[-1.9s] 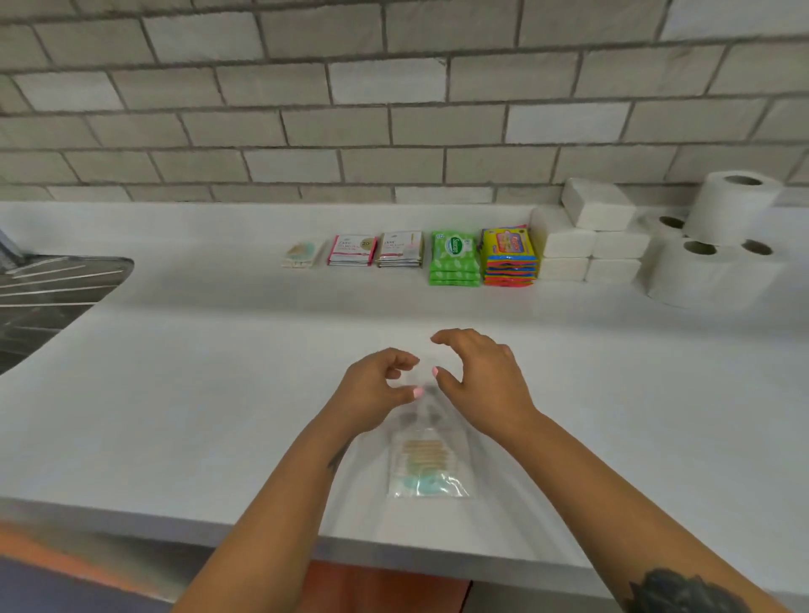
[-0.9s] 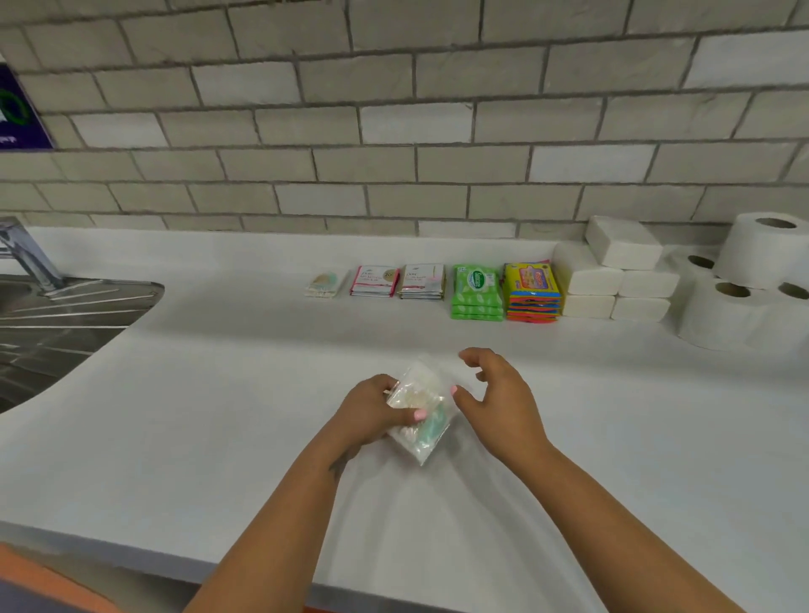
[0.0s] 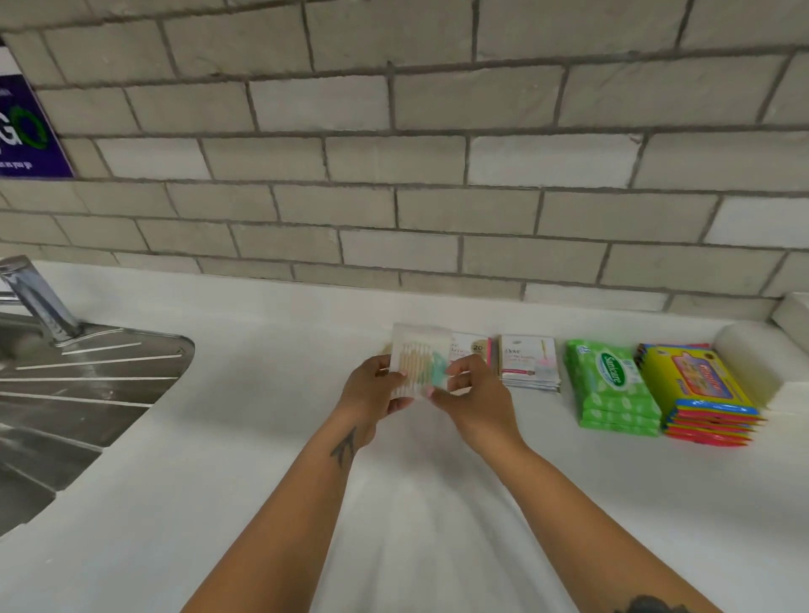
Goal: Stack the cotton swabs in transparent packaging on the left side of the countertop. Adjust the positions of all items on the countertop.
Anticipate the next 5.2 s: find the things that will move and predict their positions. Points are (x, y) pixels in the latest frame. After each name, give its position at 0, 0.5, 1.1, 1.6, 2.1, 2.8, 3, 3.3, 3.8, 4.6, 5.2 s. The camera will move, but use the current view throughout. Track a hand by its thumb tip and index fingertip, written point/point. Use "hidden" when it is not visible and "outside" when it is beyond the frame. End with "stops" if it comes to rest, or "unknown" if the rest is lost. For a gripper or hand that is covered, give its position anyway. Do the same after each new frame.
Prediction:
clear packet of cotton swabs: (421, 361) (397, 344) (400, 352) (407, 350) (394, 351) stops
left hand: (399, 373)/(405, 363) (384, 338)/(372, 330) (383, 347)/(371, 338) (388, 330)/(380, 317) (485, 313)/(477, 289) outside outside outside outside outside outside
right hand: (428, 390)/(445, 373) (413, 344)/(403, 339) (410, 363)/(405, 353) (416, 354)/(420, 334) (522, 339)/(537, 305) outside outside outside outside outside outside

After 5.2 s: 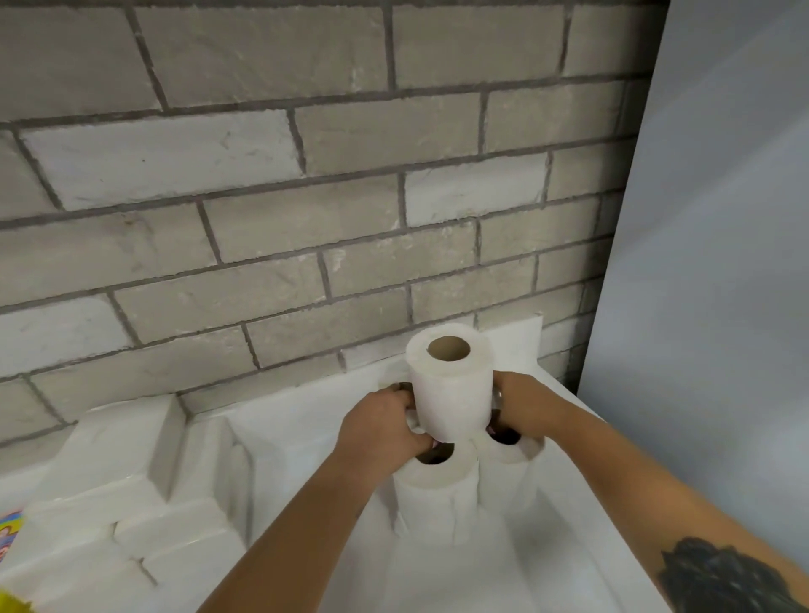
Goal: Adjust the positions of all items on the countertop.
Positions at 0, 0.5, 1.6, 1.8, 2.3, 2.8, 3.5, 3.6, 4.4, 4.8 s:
stack of toilet paper rolls: (455, 430) (479, 411) (483, 408) (484, 406) (488, 400) stops
stack of white tissue packs: (126, 506) (126, 506) (126, 506) (126, 506) (126, 506) (126, 506) (152, 490) (155, 490) (166, 493) (184, 485)
left hand: (440, 434)/(428, 406) (464, 411)/(450, 385) (431, 393)/(423, 372) (418, 398)/(393, 378) (254, 556)/(252, 524) outside outside/(40, 581) outside/(55, 575) (19, 512)/(51, 526) (110, 491)/(132, 507)
right hand: (487, 424)/(472, 386) (511, 406)/(493, 372) (516, 374)/(508, 365) (523, 369)/(526, 360) (494, 436)/(493, 423) (261, 566)/(264, 532) (195, 557)/(199, 520) (200, 557)/(202, 521) (227, 460)/(236, 471) (212, 463)/(246, 460)

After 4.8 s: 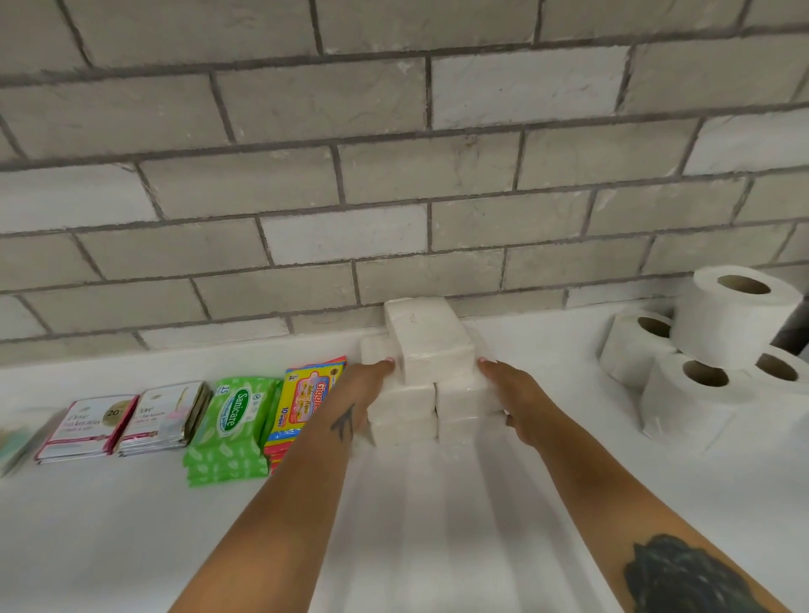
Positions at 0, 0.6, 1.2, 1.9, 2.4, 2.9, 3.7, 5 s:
stack of white tissue packs: (430, 372) (478, 380) (531, 369) (533, 359) (534, 358) (545, 368) (549, 371) (542, 355)
left hand: (402, 359)/(391, 378) (442, 369)/(438, 385) (496, 355)/(485, 373) (498, 342)/(484, 361) (498, 340)/(464, 352) (470, 371)/(500, 372) (562, 398)/(553, 329) (543, 390)/(495, 368)
right hand: (476, 355)/(481, 362) (533, 369)/(522, 383) (587, 355)/(589, 369) (602, 321)/(602, 305) (567, 345)/(583, 305) (636, 381)/(595, 379) (586, 371)/(584, 336) (557, 396)/(625, 354)

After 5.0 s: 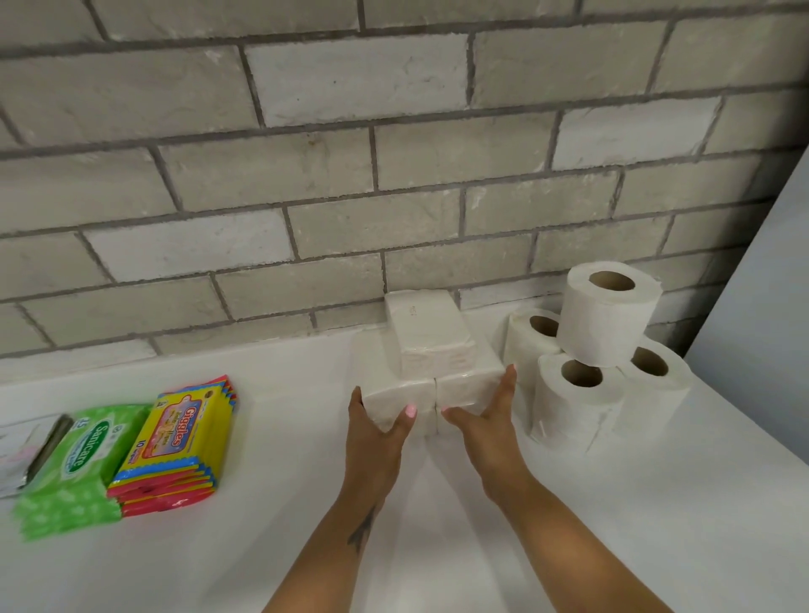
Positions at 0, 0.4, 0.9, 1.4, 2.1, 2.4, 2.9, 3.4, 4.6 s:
stack of yellow and red wipe packs: (176, 446) (176, 446) (176, 446) (166, 449) (182, 477) (201, 516) (243, 564) (248, 564) (292, 417)
left hand: (419, 403)/(378, 380) (311, 440)/(293, 421) (116, 439)/(107, 438) (151, 436)/(150, 443) (181, 479)/(180, 479) (200, 518)/(207, 516) (249, 572)/(252, 547) outside/(194, 533) (291, 475)/(288, 400)
right hand: (436, 407)/(508, 358) (464, 452)/(494, 411) (253, 472)/(278, 442) (188, 437)/(230, 419) (206, 480)/(191, 466) (227, 514)/(211, 497) (268, 559)/(270, 525) outside/(253, 534) (303, 467)/(292, 404)

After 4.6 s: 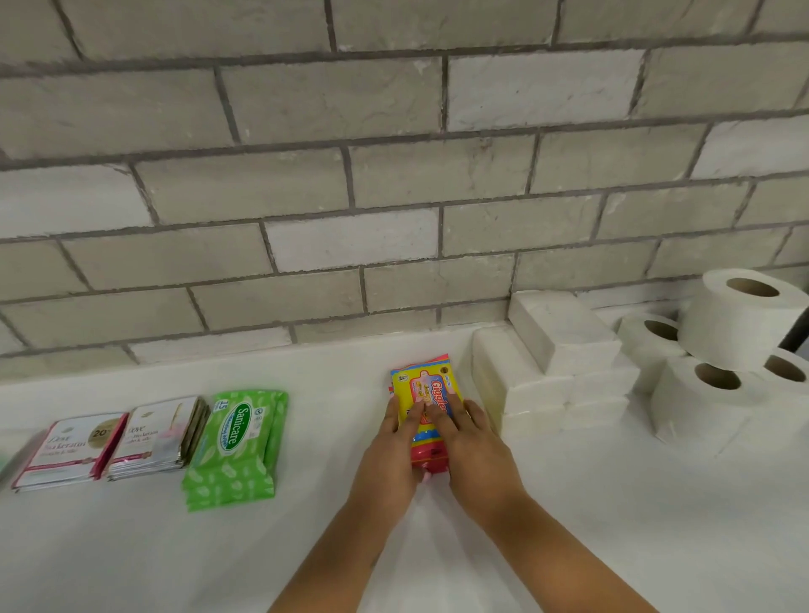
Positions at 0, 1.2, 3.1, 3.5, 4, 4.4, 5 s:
stack of green wipe packs: (236, 446) (243, 444) (312, 489) (329, 460) (336, 428) (334, 426) (329, 425)
left hand: (425, 463)/(419, 391) (198, 458)/(191, 427) (283, 543)/(290, 485) unknown
right hand: (444, 455)/(429, 394) (282, 469)/(295, 426) (323, 542)/(290, 485) (346, 503)/(314, 451) (358, 466)/(324, 419) (358, 460)/(325, 414) (308, 470)/(287, 410)

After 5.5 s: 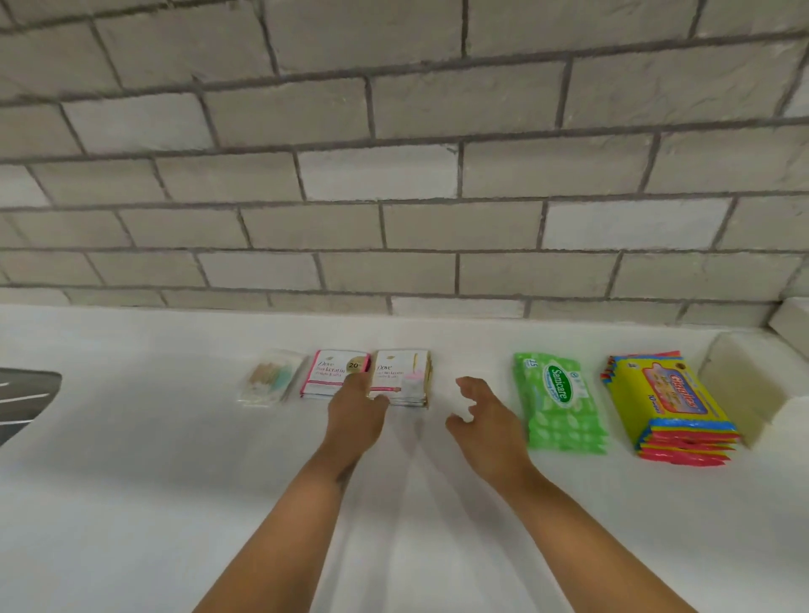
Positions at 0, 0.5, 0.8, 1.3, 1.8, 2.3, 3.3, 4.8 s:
stack of white and gold Dove sachets: (401, 377) (399, 375) (398, 373) (406, 382) (439, 408) (445, 411) (458, 377) (448, 376)
left hand: (379, 396)/(376, 386) (384, 380)/(386, 374) (385, 382)/(392, 376) (390, 393)/(399, 392) (432, 422)/(430, 409) (438, 442)/(443, 392) (452, 402)/(463, 368) (327, 378)/(319, 362)
right hand: (451, 418)/(456, 379) (414, 392)/(428, 371) (409, 393)/(408, 374) (428, 406)/(415, 383) (456, 445)/(450, 410) (461, 490)/(446, 438) (473, 398)/(461, 367) (338, 396)/(342, 370)

